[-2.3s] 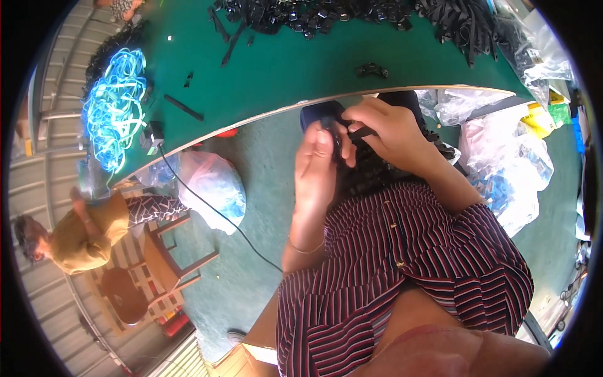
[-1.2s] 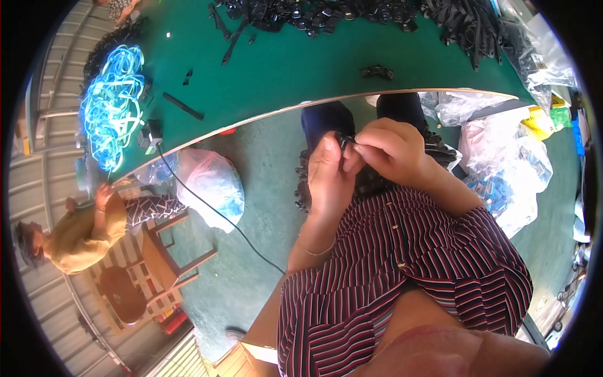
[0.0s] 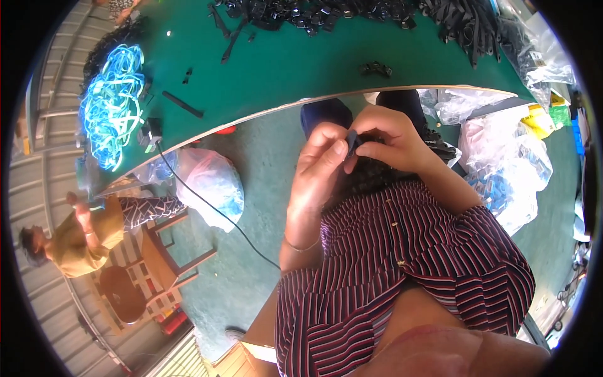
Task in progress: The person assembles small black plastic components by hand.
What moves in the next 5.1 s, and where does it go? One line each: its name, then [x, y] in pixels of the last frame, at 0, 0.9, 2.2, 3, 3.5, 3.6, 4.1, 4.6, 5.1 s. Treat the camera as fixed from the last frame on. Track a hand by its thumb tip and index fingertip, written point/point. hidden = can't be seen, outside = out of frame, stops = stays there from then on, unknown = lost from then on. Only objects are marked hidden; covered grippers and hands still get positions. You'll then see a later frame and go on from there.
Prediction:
black strap with buckle: [353, 141] [356, 151] [380, 149] [366, 152] [369, 150] [371, 151] [377, 147] [375, 152] [387, 155]
left hand: [340, 142]/[347, 139] [342, 157]/[340, 159] [364, 148]/[372, 162] [351, 160]/[360, 159] [356, 155]/[357, 160] [357, 155]/[358, 161] [361, 159]/[363, 151] [364, 157]/[373, 156] [350, 179]/[353, 163]
right hand: [360, 147]/[357, 135] [361, 158]/[353, 145] [374, 157]/[376, 147] [374, 158]/[369, 139] [380, 158]/[376, 135] [381, 160]/[377, 138] [390, 153]/[387, 133] [383, 159]/[380, 139] [405, 161]/[400, 141]

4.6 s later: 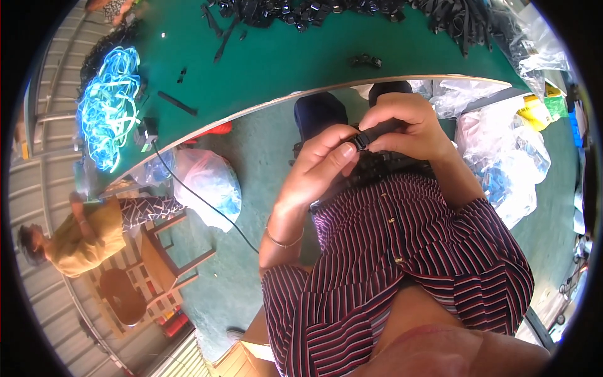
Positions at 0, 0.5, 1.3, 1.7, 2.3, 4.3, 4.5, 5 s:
black strap with buckle: [364, 139] [378, 144] hidden hidden hidden hidden hidden hidden
short black strap with slider: [224, 43] [224, 43] [223, 41] [224, 53] [317, 58] [404, 78] [389, 102] [377, 106]
black webbing strap: hidden hidden hidden hidden [420, 63] [425, 78] [411, 92] [409, 99]
black plastic buckle: [365, 61] [365, 61] [365, 61] [365, 61] [365, 61] [370, 91] [371, 111] [365, 118]
left hand: [353, 145]/[362, 144] [341, 170]/[344, 154] [217, 57]/[204, 54] [221, 66]/[221, 65] [324, 91]/[331, 88] [362, 93]/[362, 86] [353, 106]/[362, 109] [360, 120]/[366, 122]
right hand: [372, 147]/[368, 126] [395, 148]/[390, 128] [421, 112]/[420, 105] [460, 46]/[469, 40] [402, 83]/[396, 71] [403, 82]/[381, 82] [384, 106]/[368, 95] [377, 117]/[364, 102]

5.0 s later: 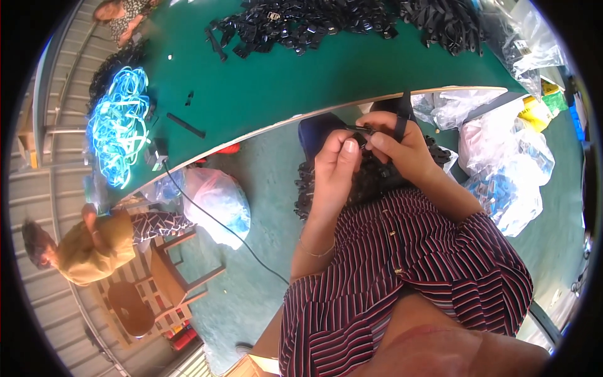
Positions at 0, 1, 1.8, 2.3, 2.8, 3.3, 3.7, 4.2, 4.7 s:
short black strap with slider: [366, 131] [362, 140] [370, 144] [368, 149] [360, 156] [364, 154] [367, 163] [372, 177] [368, 160]
black webbing strap: [402, 118] [398, 139] [395, 118] [399, 123] [390, 130] [393, 124] [392, 130] [405, 139] [394, 161]
black plastic buckle: [360, 140] [351, 146] [360, 147] [362, 151] [352, 160] hidden hidden hidden [355, 167]
left hand: [356, 141]/[363, 143] [355, 143]/[356, 144] [348, 145]/[354, 144] [350, 153]/[354, 152] [342, 161]/[345, 152] [354, 164]/[350, 150] [368, 171]/[363, 172] [360, 182]/[365, 188] [350, 169]/[360, 172]
right hand: [372, 138]/[360, 124] [369, 145]/[369, 133] [366, 155]/[361, 141] [368, 154]/[363, 143] [360, 166]/[355, 153] [371, 137]/[369, 143] [366, 158]/[379, 167] [384, 173]/[392, 175] [364, 174]/[361, 156]

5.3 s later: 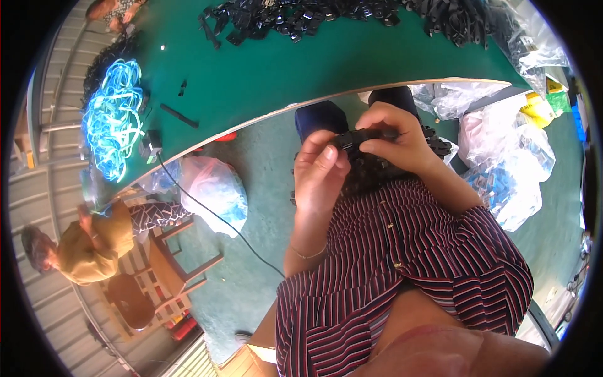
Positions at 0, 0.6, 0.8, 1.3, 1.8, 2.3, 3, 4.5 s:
short black strap with slider: [363, 137] [326, 132] [317, 127] hidden hidden hidden hidden hidden
black webbing strap: [388, 134] [356, 133] [357, 135] [361, 135] [372, 140] [371, 140] [358, 156] [368, 146]
black plastic buckle: [347, 141] [330, 123] [324, 125] [332, 134] [350, 135] [352, 137] [347, 158] [352, 153]
left hand: [331, 149]/[339, 136] [346, 135]/[335, 120] [330, 136]/[328, 127] [312, 135]/[336, 146] [329, 131]/[353, 146] [333, 133]/[355, 147] [341, 160]/[347, 156] [345, 153]/[344, 153]
right hand: [364, 150]/[361, 131] [350, 150]/[344, 135] [353, 143]/[348, 124] [360, 132]/[360, 125] [364, 135]/[366, 130] [366, 135]/[366, 130] [369, 152]/[366, 158] [360, 163]/[354, 141]

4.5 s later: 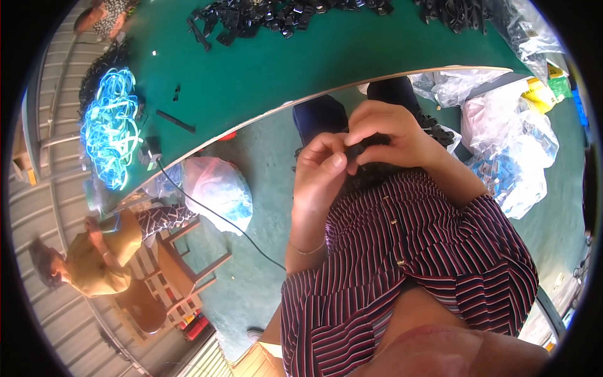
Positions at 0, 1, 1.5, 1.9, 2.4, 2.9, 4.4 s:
black webbing strap: [367, 143] [357, 143] [369, 156] [379, 168] [368, 141] [360, 139] hidden
left hand: [344, 152]/[344, 151] [346, 154]/[335, 146] [365, 159]/[359, 156] [360, 169]/[364, 176] [342, 151]/[352, 152] [327, 157]/[339, 152] [322, 217]/[322, 201]
right hand: [360, 161]/[353, 139] [357, 148]/[362, 138] [371, 152]/[380, 162] [396, 158]/[404, 171] [360, 158]/[353, 139] [357, 153]/[349, 135] [420, 165]/[412, 149]

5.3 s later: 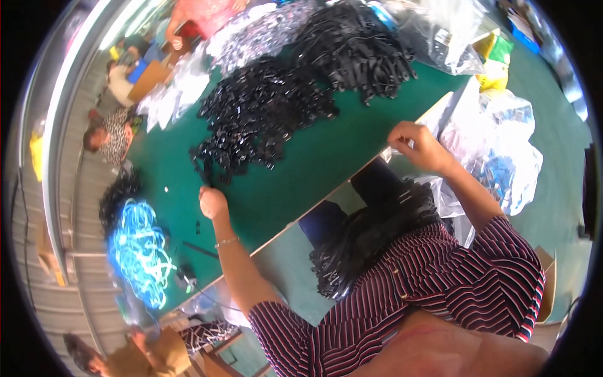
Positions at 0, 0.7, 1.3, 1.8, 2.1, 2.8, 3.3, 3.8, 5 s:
short black strap with slider: [203, 175] [262, 193] [322, 169] [362, 160] [363, 154] [355, 170] [339, 215] [339, 219] [339, 223]
black webbing strap: hidden [371, 70] [348, 128] [381, 182] [383, 165] [380, 161] [360, 189] [364, 193] [363, 200]
black plastic buckle: hidden hidden hidden hidden hidden [287, 157] [332, 214] [335, 218] [339, 220]
left hand: [214, 184]/[210, 186] [282, 206]/[280, 199] [357, 158]/[363, 159] [384, 216]/[390, 219] [372, 221]/[372, 220] [288, 159]/[291, 159] [316, 217]/[337, 216] [317, 222]/[339, 224] [329, 222]/[340, 217]
right hand: [400, 142]/[399, 140] [372, 56]/[373, 56] [367, 159]/[362, 151] [366, 146]/[351, 151] [370, 147]/[357, 150] [365, 169]/[351, 166] [351, 204]/[341, 205] [353, 209]/[342, 207] [348, 216]/[343, 211]

